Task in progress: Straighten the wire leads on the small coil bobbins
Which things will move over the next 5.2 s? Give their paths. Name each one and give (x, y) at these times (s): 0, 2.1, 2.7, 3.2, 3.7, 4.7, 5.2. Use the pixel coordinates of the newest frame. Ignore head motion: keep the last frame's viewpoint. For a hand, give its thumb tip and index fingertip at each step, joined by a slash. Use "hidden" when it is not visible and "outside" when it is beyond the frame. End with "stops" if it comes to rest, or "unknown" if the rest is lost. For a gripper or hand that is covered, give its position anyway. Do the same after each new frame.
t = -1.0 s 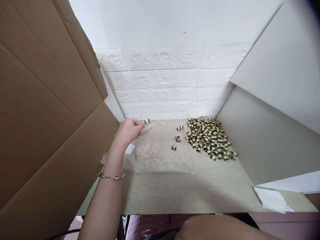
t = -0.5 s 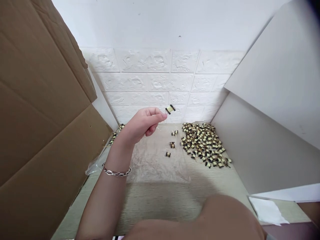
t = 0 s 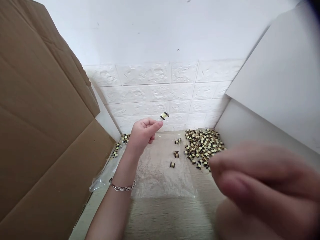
small yellow and black coil bobbin: (165, 116) (166, 143) (165, 142) (157, 139) (169, 149) (176, 148) (172, 144)
left hand: (164, 123)/(157, 130) (167, 148)/(164, 153) (164, 148)/(161, 154) (158, 145)/(155, 149) (168, 154)/(163, 158) (174, 152)/(170, 157) (171, 151)/(169, 154)

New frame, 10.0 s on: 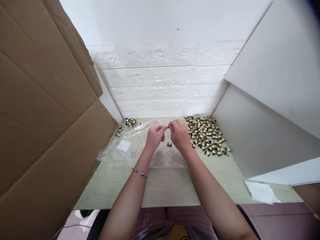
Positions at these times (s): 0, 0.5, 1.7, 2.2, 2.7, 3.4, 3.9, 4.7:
left hand: (167, 126)/(167, 130) (166, 125)/(167, 128) (165, 125)/(165, 128) (164, 124)/(165, 127) (165, 122)/(166, 125) (166, 125)/(169, 126) (173, 130)/(170, 127) (169, 128)/(167, 128)
right hand: (170, 125)/(170, 127) (171, 125)/(170, 125) (175, 125)/(173, 126) (173, 123)/(173, 121) (178, 121)/(177, 122) (180, 120)/(180, 121) (174, 123)/(173, 124) (171, 125)/(171, 126)

